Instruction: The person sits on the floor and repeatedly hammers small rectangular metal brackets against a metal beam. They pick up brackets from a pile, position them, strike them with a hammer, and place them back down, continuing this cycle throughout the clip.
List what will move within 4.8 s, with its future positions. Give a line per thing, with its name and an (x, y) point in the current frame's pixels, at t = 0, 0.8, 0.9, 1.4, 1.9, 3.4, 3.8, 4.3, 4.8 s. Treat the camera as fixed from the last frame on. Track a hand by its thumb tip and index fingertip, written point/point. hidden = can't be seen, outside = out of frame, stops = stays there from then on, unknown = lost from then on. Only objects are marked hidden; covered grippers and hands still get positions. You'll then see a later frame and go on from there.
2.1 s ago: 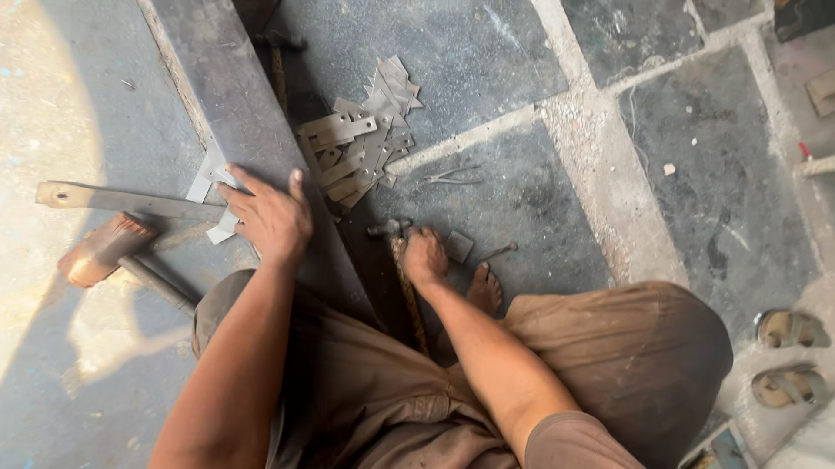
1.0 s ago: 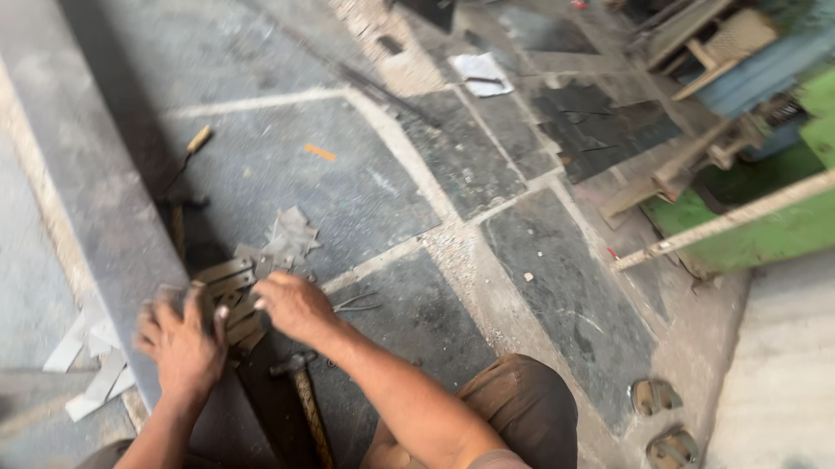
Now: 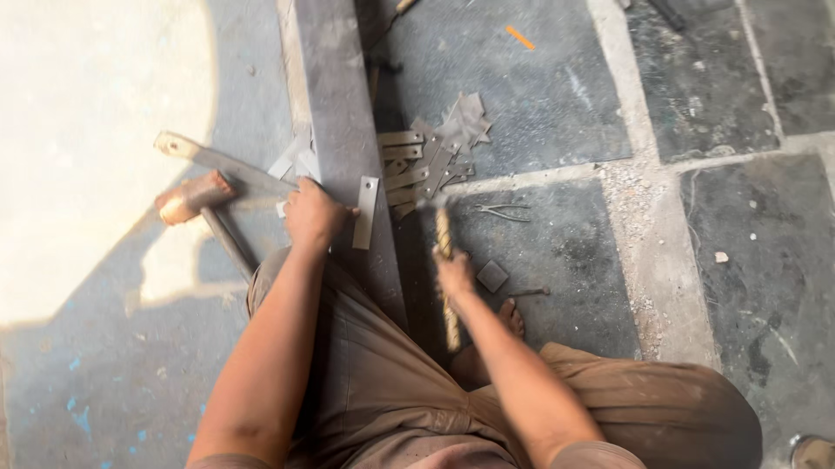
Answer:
ball-peen hammer with yellow patterned handle: (445, 254) (406, 169) (431, 158) (400, 176) (385, 196) (438, 290) (438, 290) (438, 290) (435, 278)
rectangular metal bracket with hole: (365, 212) (369, 215) (369, 218) (366, 217) (365, 218) (292, 192) stops
rectangular metal bracket with hole: hidden hidden hidden hidden hidden hidden (439, 168) (417, 209) (368, 198)
left hand: (358, 214)/(318, 197) (366, 213)/(336, 213) (366, 214)/(337, 213) (365, 213)/(340, 213) (364, 213)/(343, 212) (386, 184)/(315, 154) (386, 181)/(314, 153) (410, 195)/(399, 187) (367, 192)/(332, 181)
right hand: (434, 245)/(443, 248) (412, 204)/(428, 165) (432, 212)/(442, 181) (411, 219)/(425, 180) (399, 228)/(405, 189) (430, 191)/(450, 200) (442, 186)/(450, 187) (427, 181)/(435, 173) (434, 309)/(436, 305)

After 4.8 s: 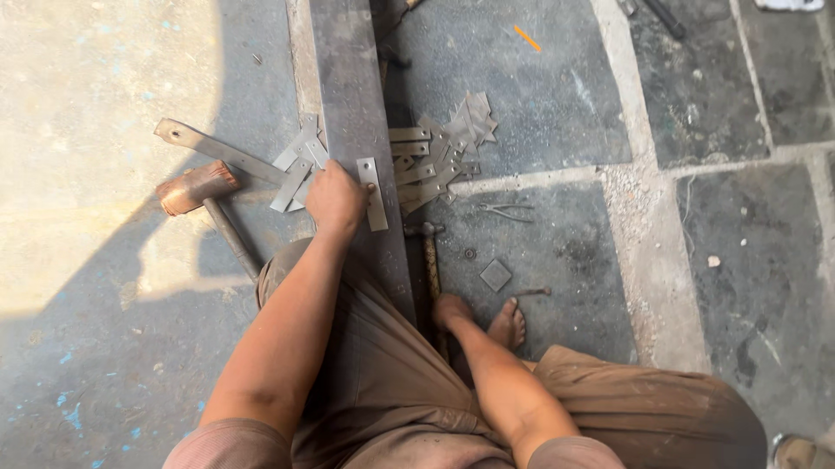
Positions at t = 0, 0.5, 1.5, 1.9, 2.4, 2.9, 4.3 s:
ball-peen hammer with yellow patterned handle: (433, 276) (469, 146) (410, 183) (411, 193) (419, 197) (401, 194) (439, 278)
left hand: (372, 188)/(335, 176) (380, 202)/(337, 190) (377, 203)/(338, 192) (377, 204)/(337, 194) (376, 204)/(339, 195) (375, 203)/(344, 194) (382, 177)/(310, 144)
right hand: (434, 308)/(435, 303) (461, 185)/(474, 182) (422, 218)/(425, 174) (423, 220)/(426, 177) (422, 220)/(432, 181) (419, 230)/(418, 183) (423, 237)/(436, 233)

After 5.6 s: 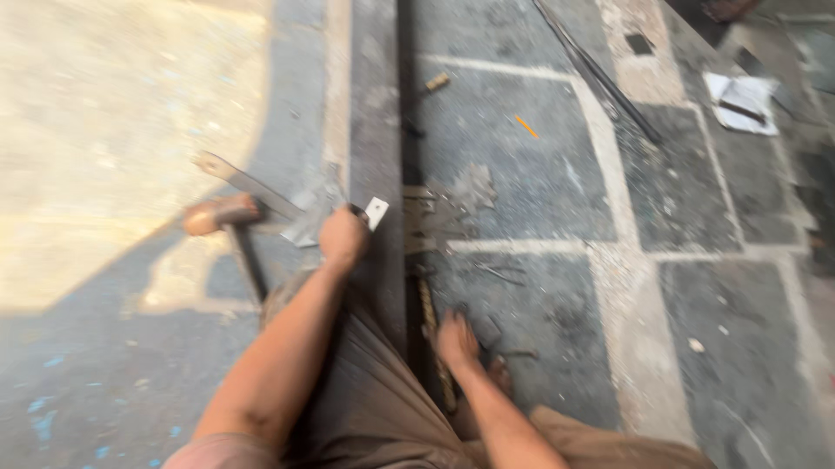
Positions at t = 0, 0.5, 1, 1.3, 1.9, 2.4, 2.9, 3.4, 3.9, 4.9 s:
ball-peen hammer with yellow patterned handle: (432, 326) (439, 308) (502, 215) (442, 244) (448, 262) (469, 283) (455, 249) (417, 242) (425, 252) (445, 346)
rectangular metal bracket with hole: (373, 216) (376, 246) (372, 248) (376, 252) (380, 254) (378, 254) (378, 253) (379, 253) (379, 250) (342, 194)
left hand: (375, 216)/(366, 215) (373, 232)/(358, 227) (391, 252)/(357, 243) (390, 255)/(353, 249) (389, 258)/(357, 251) (389, 259)/(356, 249) (387, 259)/(356, 251) (387, 258)/(355, 250) (391, 253)/(356, 250) (351, 183)/(335, 201)
right hand: (426, 328)/(449, 304) (427, 309)/(434, 315) (475, 253)/(483, 245) (434, 262)/(451, 227) (436, 261)/(444, 226) (441, 275)/(455, 247) (442, 267)/(464, 231) (431, 277)/(436, 233) (428, 286)/(441, 245) (596, 228)/(611, 270)

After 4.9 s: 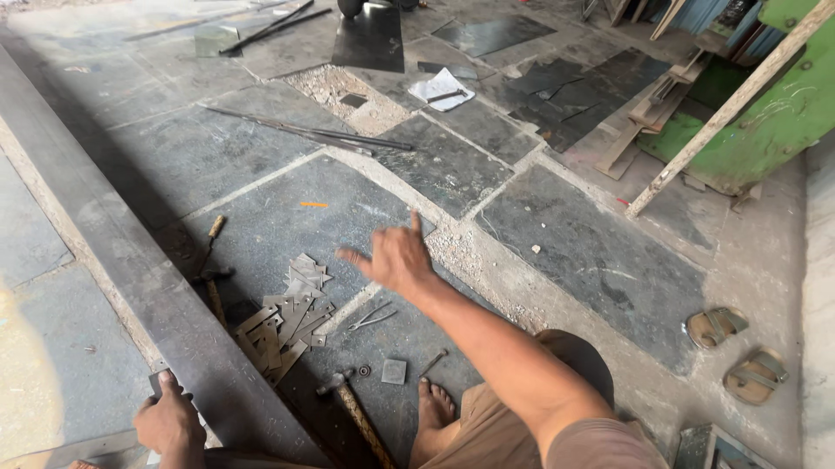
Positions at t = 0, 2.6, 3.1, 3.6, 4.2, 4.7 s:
rectangular metal bracket with hole: (160, 386) hidden hidden (162, 449) stops
right hand: (337, 257)/(382, 269) (323, 426)/(329, 430) (247, 413)/(305, 408) (279, 365)/(290, 363) (262, 349)/(280, 338) (297, 364)/(307, 352)

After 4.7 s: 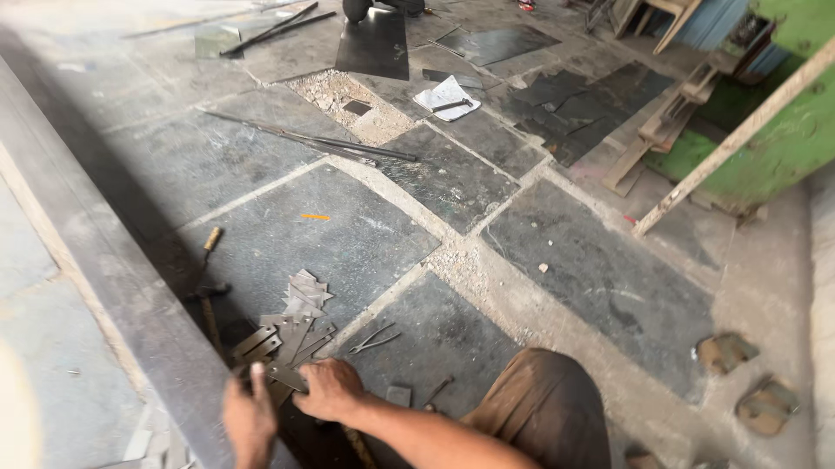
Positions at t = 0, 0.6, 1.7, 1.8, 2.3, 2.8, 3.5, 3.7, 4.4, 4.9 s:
rectangular metal bracket with hole: (280, 377) (299, 446) (290, 420) (291, 422) (287, 374) (281, 367) (282, 368) (289, 365) (294, 381) (290, 375)
left hand: (249, 364)/(237, 365) (276, 409)/(280, 406) (292, 399)/(290, 394) (292, 402)/(288, 392) (300, 392)/(293, 388) (297, 386)/(284, 375) (299, 385)/(282, 379) (305, 383)/(287, 374) (311, 396)/(291, 378) (315, 395)/(302, 371)
right hand: (297, 396)/(308, 383) (319, 415)/(332, 377) (280, 389)/(298, 375) (288, 390)/(299, 379) (291, 343)/(293, 345) (292, 339)/(285, 341) (280, 348)/(276, 339) (285, 350)/(276, 334) (290, 378)/(277, 363) (282, 384)/(273, 367)

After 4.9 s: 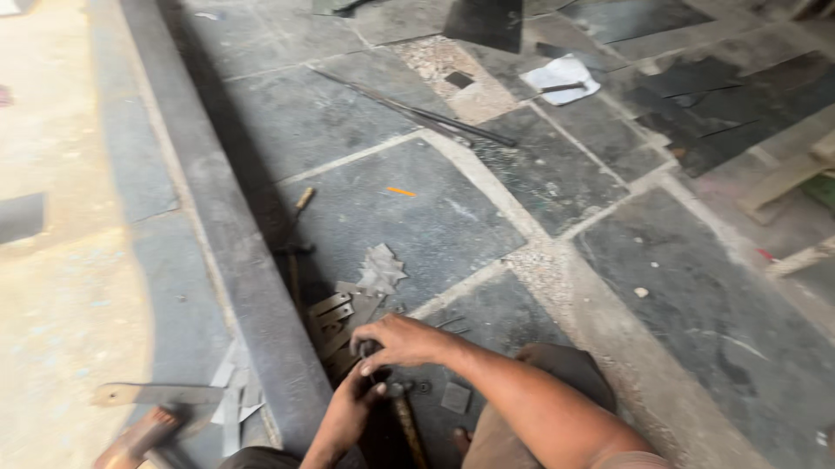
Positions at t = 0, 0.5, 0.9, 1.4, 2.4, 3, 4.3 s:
ball-peen hammer with yellow patterned handle: (408, 430) (408, 430) (408, 430) (408, 430) (414, 434) (417, 449) (298, 323)
rectangular metal bracket with hole: (368, 362) (370, 368) (340, 373) (276, 374) (260, 367) (295, 378) (303, 375)
left hand: (387, 385)/(377, 357) (380, 392)/(374, 362) (355, 381)/(346, 370) (295, 371)/(287, 365) (279, 377)/(264, 371) (304, 392)/(282, 389) (307, 383)/(283, 392)
right hand: (361, 375)/(355, 353) (369, 374)/(361, 352) (355, 343)/(374, 331) (431, 356)/(369, 429) (401, 423)/(421, 398) (390, 426)/(402, 412) (323, 357)/(320, 318)

